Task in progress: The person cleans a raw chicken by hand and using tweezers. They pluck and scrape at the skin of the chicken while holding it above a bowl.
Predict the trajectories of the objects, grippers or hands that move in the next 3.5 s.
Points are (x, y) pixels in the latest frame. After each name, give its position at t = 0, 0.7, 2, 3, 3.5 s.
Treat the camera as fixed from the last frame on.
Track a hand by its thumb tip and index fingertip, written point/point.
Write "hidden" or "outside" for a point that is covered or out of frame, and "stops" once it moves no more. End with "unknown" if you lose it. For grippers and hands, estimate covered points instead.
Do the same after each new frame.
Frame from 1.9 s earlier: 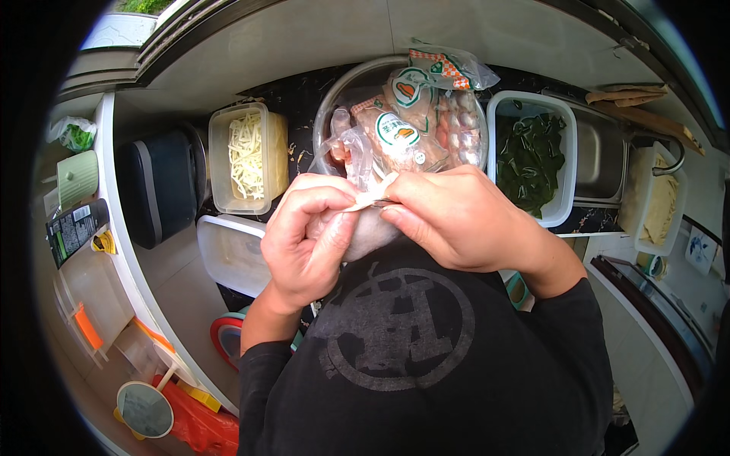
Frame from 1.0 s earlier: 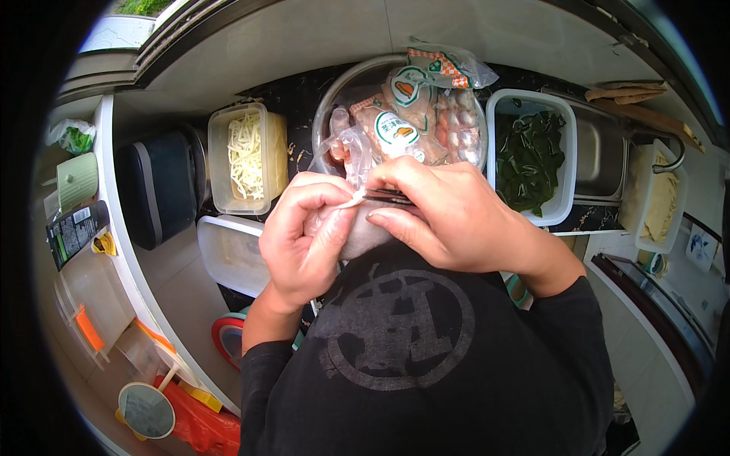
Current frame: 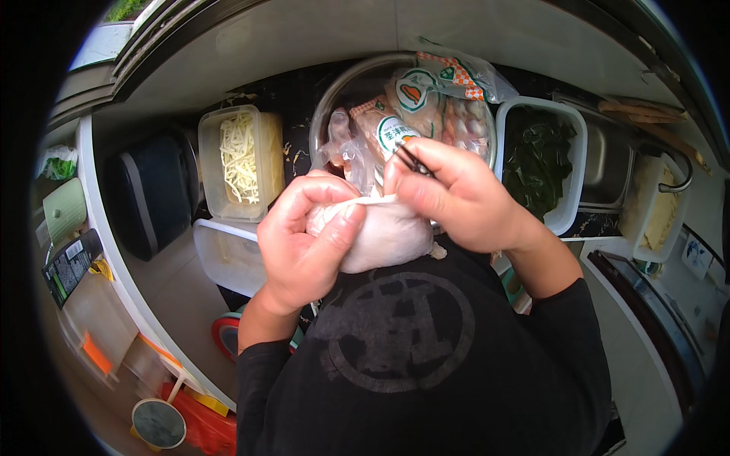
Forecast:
raw pale chicken piece: (380, 234) (367, 189) (377, 200) (378, 226) (380, 228)
black metal tweezers: (413, 161) (410, 142) (417, 139) (409, 179) (413, 180)
left hand: (358, 212)/(353, 198) (352, 169)/(346, 154) (359, 182)/(361, 162) (367, 200)/(366, 191) (372, 209)/(370, 192)
right hand: (396, 185)/(392, 185) (389, 162)/(386, 156) (398, 159)/(391, 157) (393, 196)/(388, 175) (392, 201)/(393, 185)

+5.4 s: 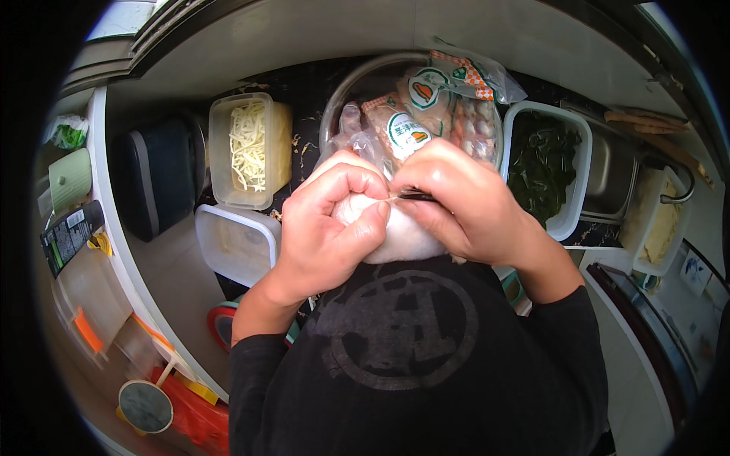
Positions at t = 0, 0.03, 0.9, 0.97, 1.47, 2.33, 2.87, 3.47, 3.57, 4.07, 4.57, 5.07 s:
raw pale chicken piece: (397, 234) (395, 232) (397, 231) (398, 231) (401, 233) (404, 238) (405, 242) (406, 244) (405, 246) (404, 250) stops
black metal tweezers: (416, 196) (409, 198) (409, 199) (409, 199) (408, 202) (408, 210) (410, 217) (410, 219) (411, 221) (410, 226) (411, 231) (416, 234)
left hand: (383, 207)/(379, 199) (381, 206)/(377, 198) (383, 208)/(378, 201) (384, 207)/(379, 201) (385, 209)/(382, 204) (390, 216)/(385, 211) (390, 221)/(385, 215) (391, 225)/(387, 218) (390, 224)/(386, 218) (389, 231)/(385, 224) (393, 236)/(389, 229) (385, 232)/(382, 227)
right hand: (410, 205)/(399, 179) (413, 208)/(399, 178) (432, 209)/(426, 191) (431, 210)/(426, 192) (431, 214)/(424, 197) (438, 222)/(427, 203) (440, 230)/(445, 222) (438, 231)/(440, 220) (440, 233)/(434, 216) (431, 234)/(427, 215) (442, 245)/(449, 240) (438, 243)/(444, 233)

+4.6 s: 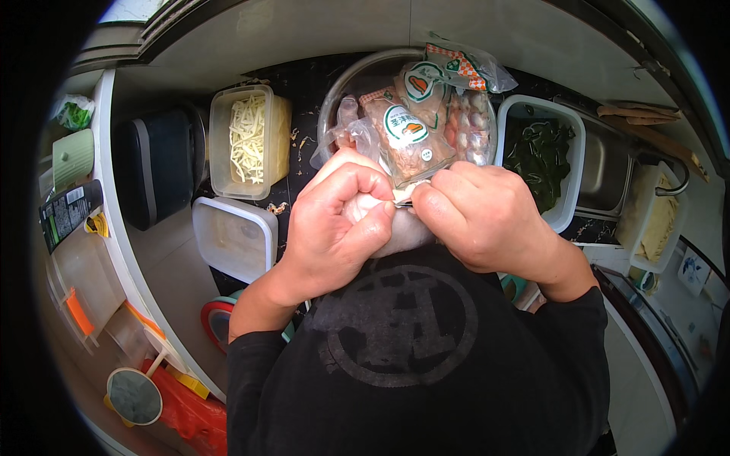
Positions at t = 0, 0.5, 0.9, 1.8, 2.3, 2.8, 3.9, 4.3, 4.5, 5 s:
raw pale chicken piece: (400, 228) (396, 226) (393, 227) (405, 223) (399, 218) (405, 216) (412, 223) (416, 215) (416, 213) (415, 220)
black metal tweezers: (406, 204) (411, 206) (434, 187) (437, 180) (444, 171) (445, 169) (451, 175) (451, 172) (455, 178) (444, 184)
left hand: (389, 208)/(385, 200) (381, 204)/(378, 200) (373, 207)/(370, 202) (399, 202)/(397, 192) (386, 194)/(385, 186) (393, 192)/(391, 184) (404, 199)/(409, 182) stops
right hand: (437, 219)/(444, 212) (433, 216)/(439, 203) (419, 207)/(413, 188) (423, 202)/(421, 180) (426, 198)/(421, 174) (425, 192)/(422, 174) (427, 198)/(425, 177) (428, 194)/(422, 174) (430, 191)/(425, 172) (424, 199)/(425, 179)

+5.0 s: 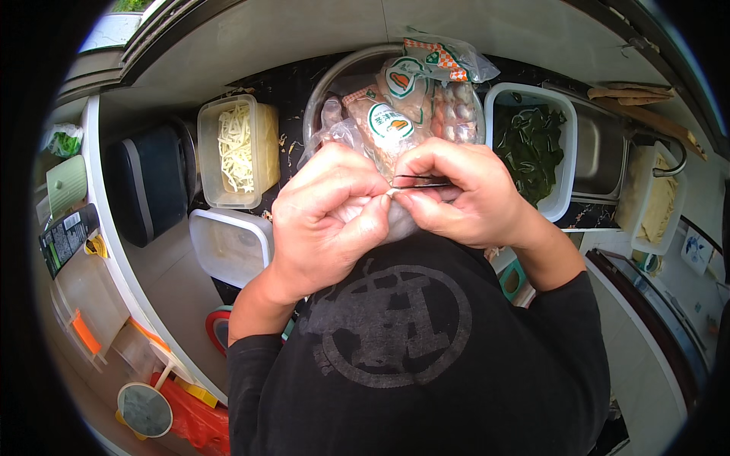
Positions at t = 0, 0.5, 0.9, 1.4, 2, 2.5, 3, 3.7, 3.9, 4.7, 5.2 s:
raw pale chicken piece: (395, 221) (377, 207) (381, 205) (381, 206) (377, 204) (381, 220) (393, 216) (385, 224) (385, 221) (374, 206) (367, 190)
black metal tweezers: (422, 182) (400, 184) (391, 181) (390, 181) (401, 169) (426, 167) (440, 170) (429, 173) (428, 167) (433, 132) (437, 117)
left hand: (384, 198)/(384, 188) (366, 182)/(362, 177) (368, 186)/(363, 180) (368, 188)/(362, 183) (363, 186)/(358, 184) (364, 196)/(361, 185) (382, 198)/(380, 190) (364, 199)/(363, 194) (359, 198)/(358, 195) (338, 183)/(339, 165) (321, 174)/(325, 141)
right hand: (403, 199)/(402, 179) (402, 196)/(397, 179) (397, 194)/(397, 180) (399, 191)/(397, 184) (402, 185)/(406, 171) (402, 192)/(396, 177) (413, 195)/(409, 176) (412, 194)/(406, 176) (412, 187)/(405, 175) (421, 152)/(410, 146) (423, 132)/(414, 128)

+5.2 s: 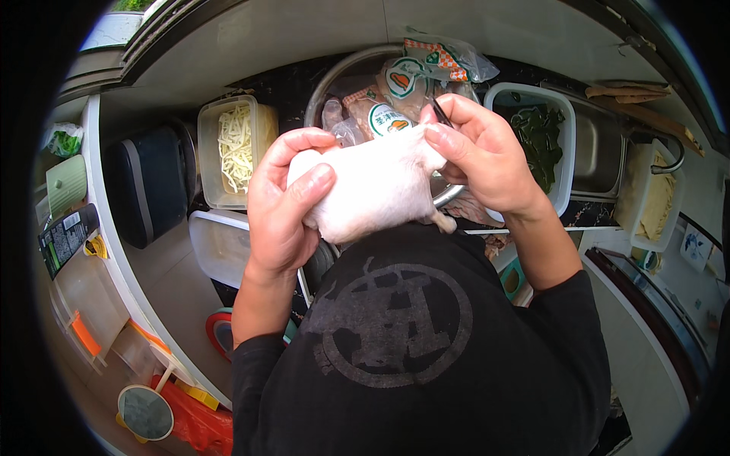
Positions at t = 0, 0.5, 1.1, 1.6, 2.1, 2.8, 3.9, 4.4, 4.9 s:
raw pale chicken piece: (372, 186) (360, 163) (351, 194) (359, 194) (369, 188) (338, 178) (343, 185) (343, 190) (345, 193)
black metal tweezers: (440, 114) (450, 108) (386, 155) (387, 145) (404, 118) hidden (357, 154) (357, 159) (358, 165)
left hand: (326, 170)/(329, 138) (334, 166)/(321, 127) (332, 161)/(331, 144) (325, 152)/(332, 145) (350, 160)/(353, 145) (303, 149)/(305, 140) (324, 158)/(334, 148) stops
right hand: (426, 129)/(418, 125) (435, 126)/(430, 125) (359, 173)/(364, 154) (358, 151)/(352, 146) (374, 128)/(369, 132) (428, 128)/(428, 126) (371, 166)/(371, 150) (380, 172)/(371, 159) (386, 182)/(380, 170)

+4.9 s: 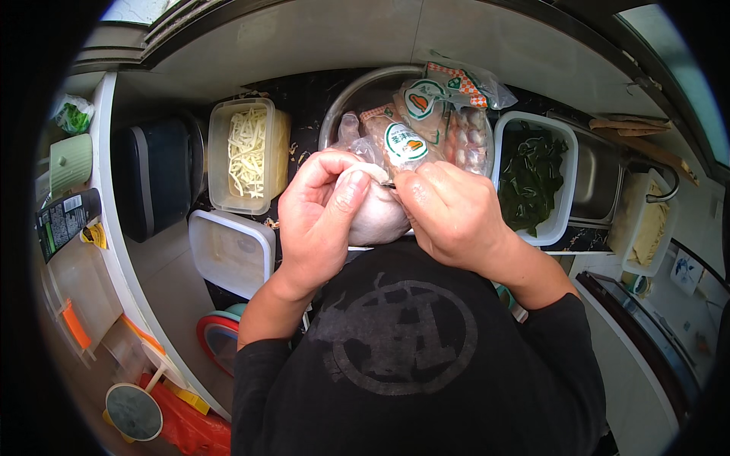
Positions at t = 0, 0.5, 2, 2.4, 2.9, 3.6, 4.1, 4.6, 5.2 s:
left hand: (360, 179)/(364, 169) (359, 181)/(365, 171) (364, 189)/(368, 174) (368, 194)/(373, 176) stops
right hand: (414, 203)/(410, 192) (402, 193)/(407, 179) (411, 194)/(410, 174) (407, 193)/(409, 176) (404, 196)/(410, 182) (409, 196)/(412, 182) (411, 198)/(413, 184) (410, 204)/(413, 187) (411, 206)/(415, 191)

